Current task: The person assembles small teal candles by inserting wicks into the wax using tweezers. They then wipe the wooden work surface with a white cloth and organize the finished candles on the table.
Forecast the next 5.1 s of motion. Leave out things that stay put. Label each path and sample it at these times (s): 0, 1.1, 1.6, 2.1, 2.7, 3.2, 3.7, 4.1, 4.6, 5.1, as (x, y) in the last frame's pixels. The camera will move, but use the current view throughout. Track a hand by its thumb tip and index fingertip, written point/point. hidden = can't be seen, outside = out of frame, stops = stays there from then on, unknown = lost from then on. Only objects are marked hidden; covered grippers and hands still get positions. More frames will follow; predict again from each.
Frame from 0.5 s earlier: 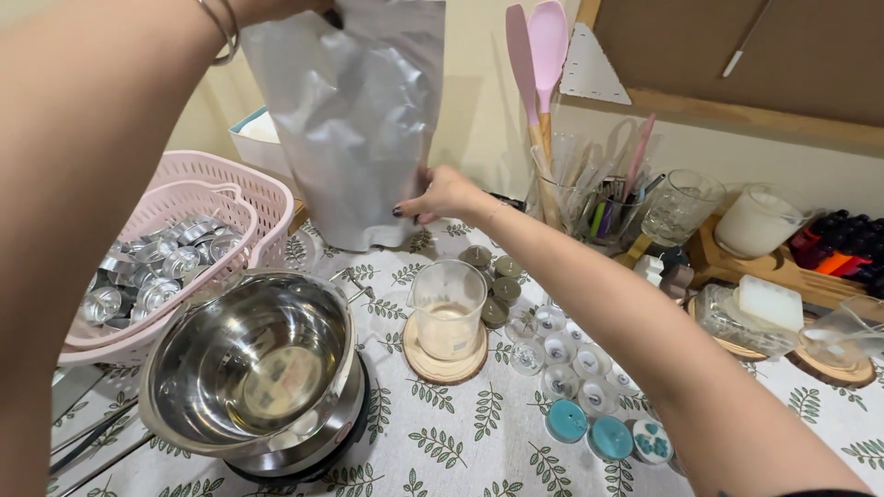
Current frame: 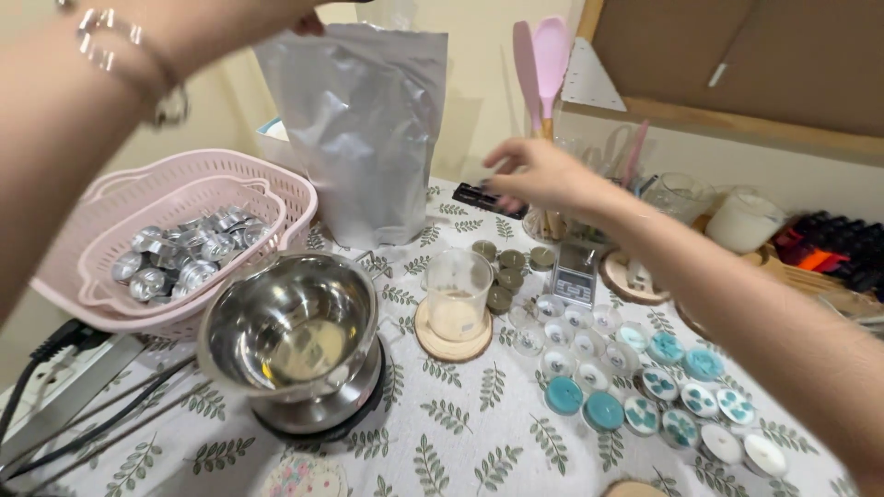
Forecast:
silver foil bag: (362, 135) (421, 229) stops
white cloth: hidden outside outside outside (723, 452) hidden hidden hidden hidden hidden
white sticker sheet: hidden outside outside outside outside (831, 474) (823, 471) stops
ringed wood slice coaster: (634, 490) (634, 490) (634, 490) (634, 490) (634, 490) (634, 490) (634, 490) outside outside outside
left hand: (344, 0)/(320, 15) outside outside outside (767, 436)/(748, 440) outside/(640, 465) outside/(633, 494) (554, 389)/(540, 380) (496, 339)/(413, 302) (482, 333)/(425, 309)
right hand: (493, 185)/(490, 168) outside outside outside outside (815, 484)/(835, 443) outside/(797, 443) outside outside outside

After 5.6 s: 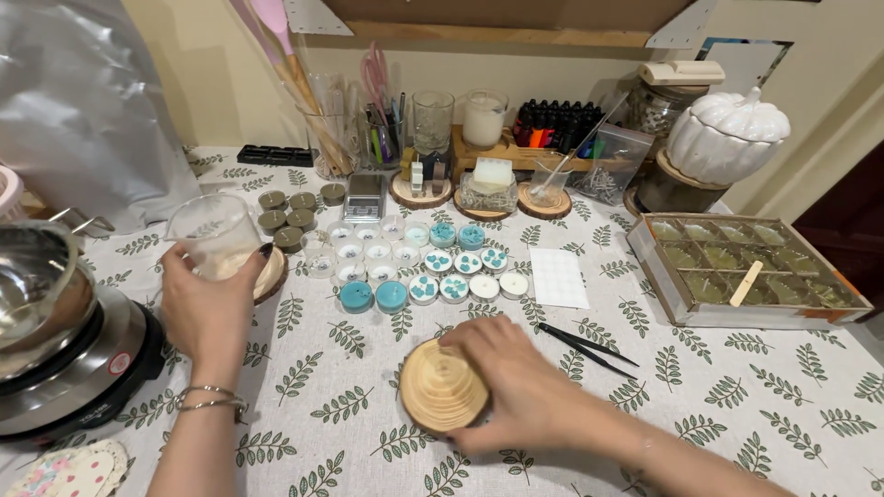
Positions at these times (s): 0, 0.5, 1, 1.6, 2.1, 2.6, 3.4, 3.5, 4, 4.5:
ringed wood slice coaster: (443, 385) (591, 228) stops
clear glass beaker: (218, 240) (216, 237) (202, 232) (188, 216) (187, 209) (405, 177) (538, 152) (515, 148) (512, 173) (540, 202)
pale wood slice coaster: (253, 272) (253, 272) (253, 272) (257, 278) (280, 262) (599, 227) (577, 233) (568, 236) (538, 237) (552, 243)
left hand: (262, 260)/(190, 252) (261, 258)/(190, 250) (252, 252)/(178, 245) (231, 240)/(129, 211) (230, 233)/(121, 204) (450, 221)/(394, 167) (573, 189)/(521, 158) (550, 184)/(499, 150) (545, 212)/(495, 176) (570, 232)/(526, 206)
right hand: (462, 440)/(450, 340) (587, 244)/(613, 193) (591, 244)/(602, 201) (272, 313)/(242, 259) (291, 298)/(273, 213) (602, 255)/(617, 197) (595, 267)/(600, 209) (589, 268)/(594, 211) (552, 272)/(564, 229) (587, 265)/(582, 250)

